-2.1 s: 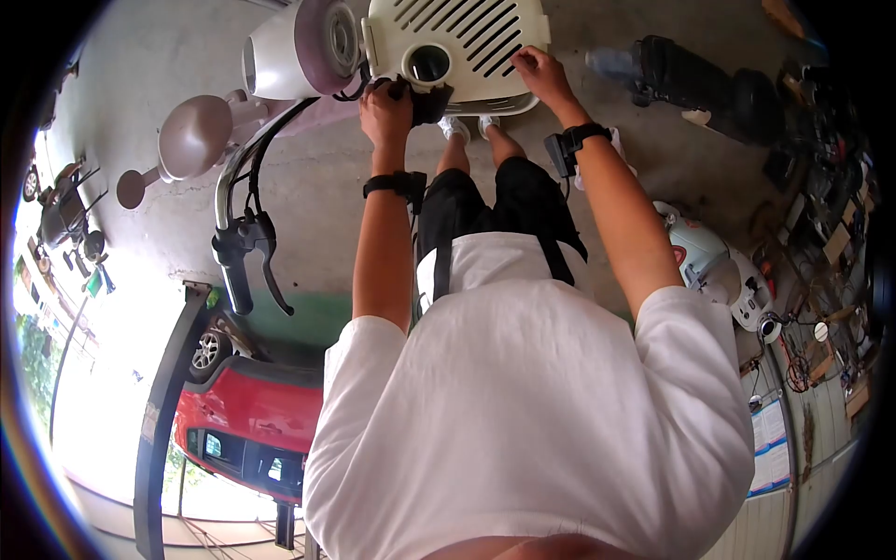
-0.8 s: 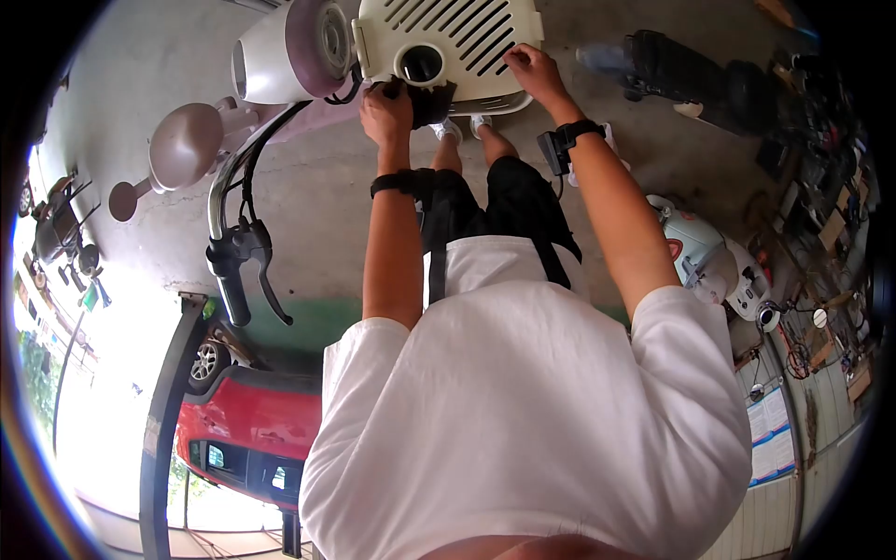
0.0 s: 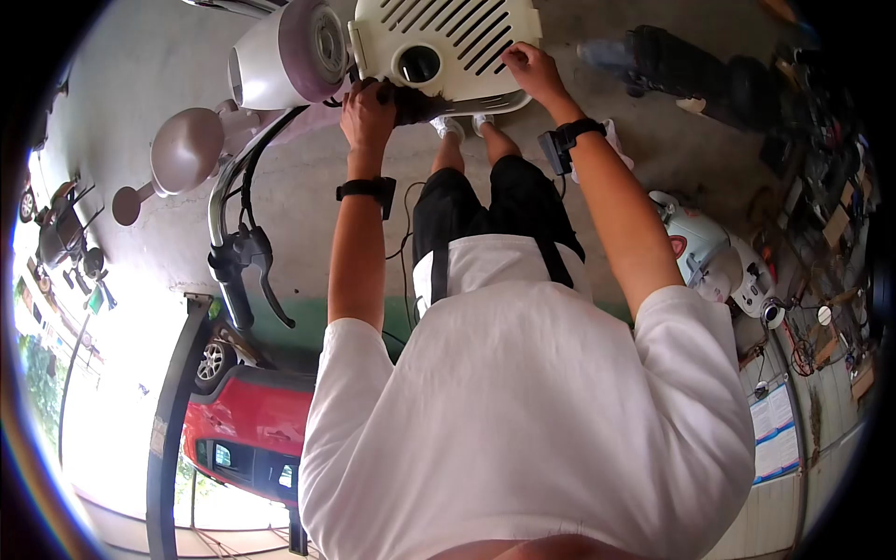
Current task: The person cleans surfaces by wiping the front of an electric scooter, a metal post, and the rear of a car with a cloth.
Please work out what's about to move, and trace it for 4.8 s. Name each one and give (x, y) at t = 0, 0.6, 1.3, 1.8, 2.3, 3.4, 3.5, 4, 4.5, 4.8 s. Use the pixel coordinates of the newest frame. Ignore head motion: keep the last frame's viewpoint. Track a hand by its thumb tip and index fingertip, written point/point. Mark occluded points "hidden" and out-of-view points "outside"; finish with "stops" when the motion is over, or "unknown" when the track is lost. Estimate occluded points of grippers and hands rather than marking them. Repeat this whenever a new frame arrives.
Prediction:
dark maroon cloth: (412, 104) (422, 105) (422, 134) (456, 87) (412, 50) (455, 168) (437, 179) (383, 323) (375, 425) (370, 433)
left hand: (393, 93)/(389, 83) (411, 91)/(398, 88) (414, 132)/(424, 121) (391, 108)/(366, 106) (436, 105)/(366, 88) (442, 246)/(405, 141) (432, 235)/(396, 156) (395, 311)/(375, 297) (394, 423)/(371, 400) (385, 417)/(379, 417)
right hand: (503, 54)/(504, 53) (502, 57)/(503, 55) (417, 167)/(396, 128) (469, 107)/(456, 79) (428, 55)/(416, 37) (507, 116)/(454, 118) (452, 146)/(425, 146) (381, 365)/(369, 332) (376, 444)/(364, 437) (371, 453)/(363, 447)

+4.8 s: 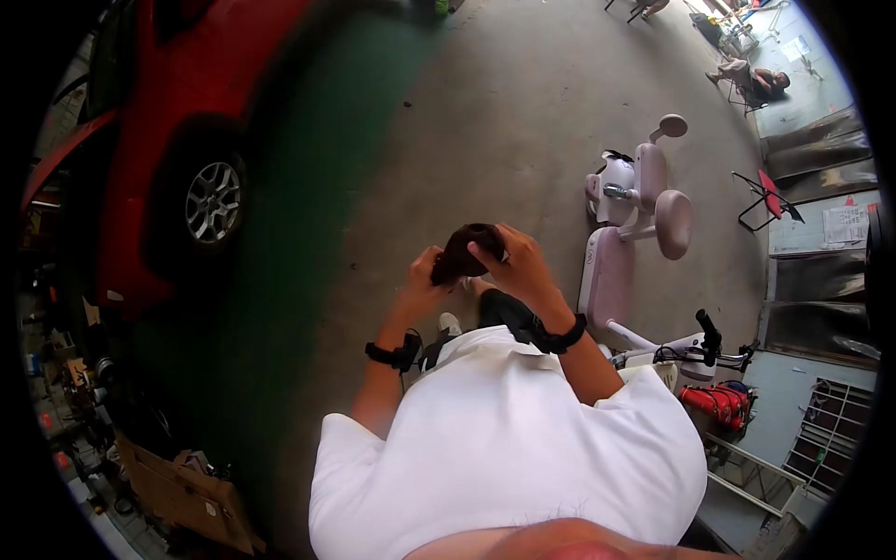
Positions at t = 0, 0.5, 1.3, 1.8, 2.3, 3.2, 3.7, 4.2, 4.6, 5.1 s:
dark maroon cloth: (468, 252) (447, 89) outside outside outside outside outside outside outside outside
left hand: (462, 281)/(447, 259) (431, 128)/(421, 118) outside outside outside outside outside outside outside outside
right hand: (470, 251)/(478, 237) (456, 56)/(465, 57) outside outside outside outside outside outside outside outside

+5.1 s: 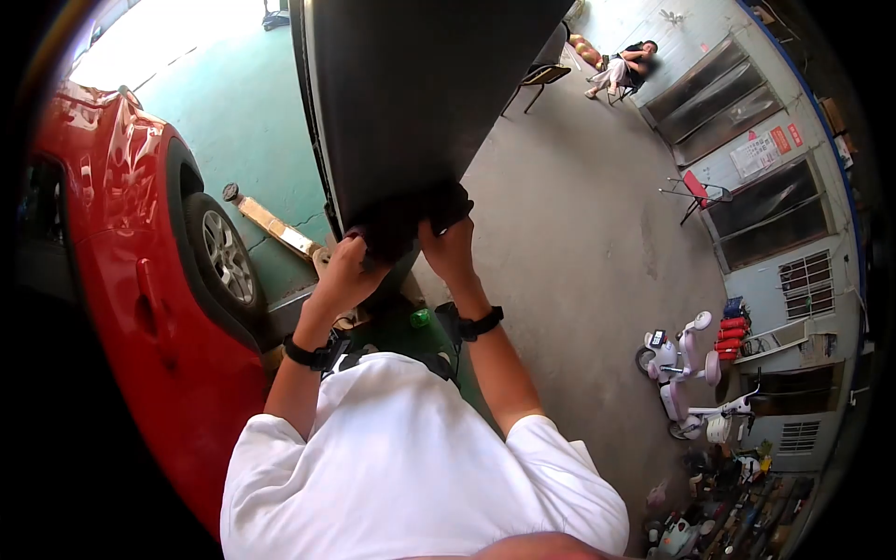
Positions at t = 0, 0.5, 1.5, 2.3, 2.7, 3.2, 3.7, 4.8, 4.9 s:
dark maroon cloth: (403, 221) (394, 233) (352, 295) (356, 269) (363, 269) (393, 273) (403, 187) (427, 234) (436, 247)
left hand: (383, 263)/(385, 238) (372, 263)/(373, 248) (372, 311)/(359, 271) (373, 275)/(368, 246) (378, 286)/(375, 250) (378, 302)/(379, 251) (330, 176)/(285, 151) (370, 156)/(317, 120) (372, 188)/(313, 152)
right hand: (424, 217)/(424, 201) (414, 234)/(421, 220) (352, 357)/(348, 333) (387, 231)/(454, 177) (386, 237)/(454, 176) (372, 329)/(390, 255) (395, 208)/(424, 183) (435, 222)/(445, 209) (438, 236)/(444, 223)

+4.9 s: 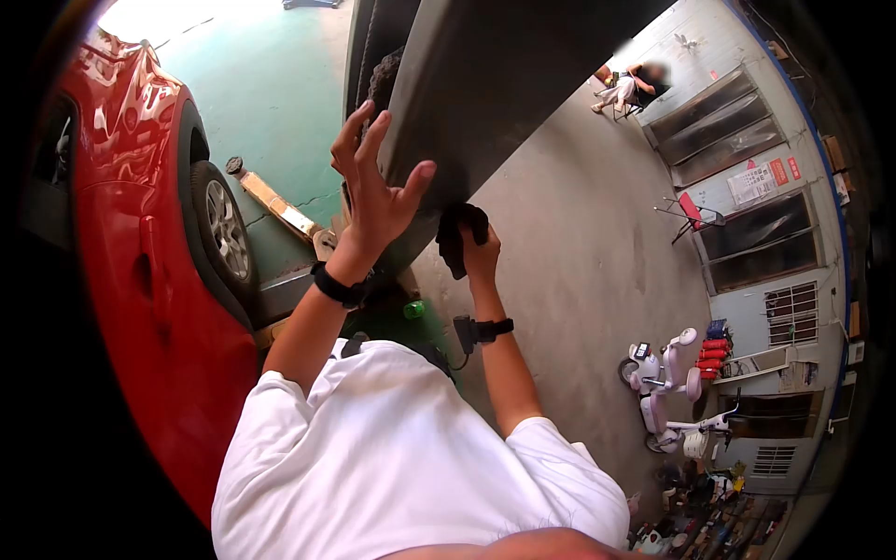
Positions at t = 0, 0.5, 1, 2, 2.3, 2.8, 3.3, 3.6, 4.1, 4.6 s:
dark maroon cloth: (459, 234) (412, 210) (385, 189) (383, 294) (388, 281) (412, 274) (436, 239) (453, 215) (456, 141) (423, 142)
left hand: (434, 161)/(388, 114) (404, 233)/(392, 186) (382, 201)/(359, 158) (361, 299)/(368, 280) (379, 279)/(381, 260) (410, 271)/(398, 262) (436, 226)/(407, 228) (444, 214)/(438, 217) (459, 159)/(430, 169) (431, 150)/(416, 157)
right hand: (463, 222)/(469, 212) (455, 245)/(476, 193) (428, 253)/(425, 243) (432, 231)/(443, 219) (448, 248)/(449, 240) (729, 304)/(699, 280) (731, 244)/(707, 244) (703, 167)/(687, 181) (489, 142)/(468, 124) (450, 141)/(423, 133)

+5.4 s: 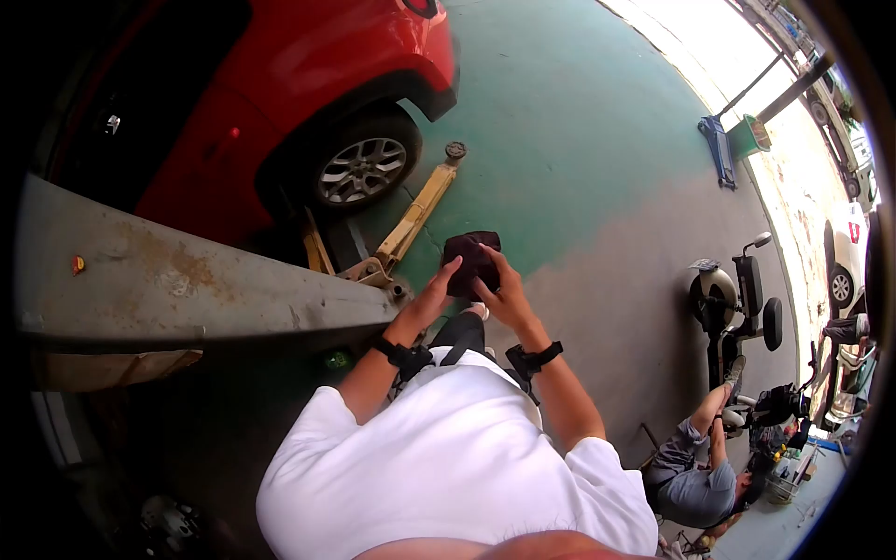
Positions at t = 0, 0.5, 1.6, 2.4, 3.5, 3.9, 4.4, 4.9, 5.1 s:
dark maroon cloth: (472, 262) (502, 110) outside outside outside outside outside outside outside
left hand: (455, 265)/(469, 254) (503, 121)/(508, 112) outside outside outside outside outside outside outside
right hand: (470, 286)/(476, 246) (512, 99)/(514, 96) outside outside outside outside outside outside outside

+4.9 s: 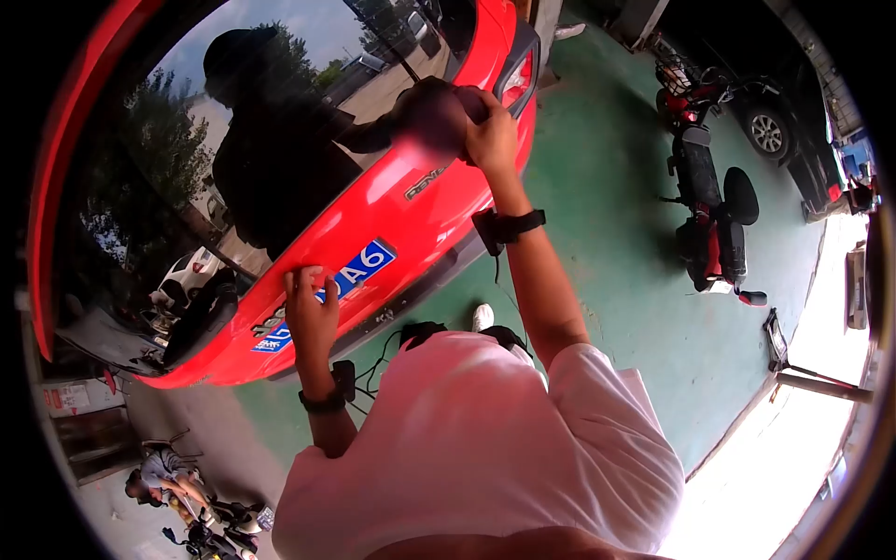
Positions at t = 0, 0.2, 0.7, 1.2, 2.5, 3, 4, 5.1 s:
dark maroon cloth: (438, 120) (414, 154) (476, 52) (523, 24) (690, 53) (709, 71) (729, 103) (722, 75)
left hand: (328, 279)/(318, 269) (375, 254)/(365, 228) (521, 167)/(491, 133) (569, 103)/(550, 83) (688, 49)/(681, 40) (710, 71)/(711, 71) (732, 101)/(725, 91) (727, 93)/(729, 79)
right hand: (446, 110)/(466, 98) (422, 145)/(441, 130) (487, 40)/(502, 34) (524, 17)/(528, 10) (693, 63)/(698, 63) (712, 77)/(715, 77) (744, 130)/(739, 127) (719, 75)/(719, 73)

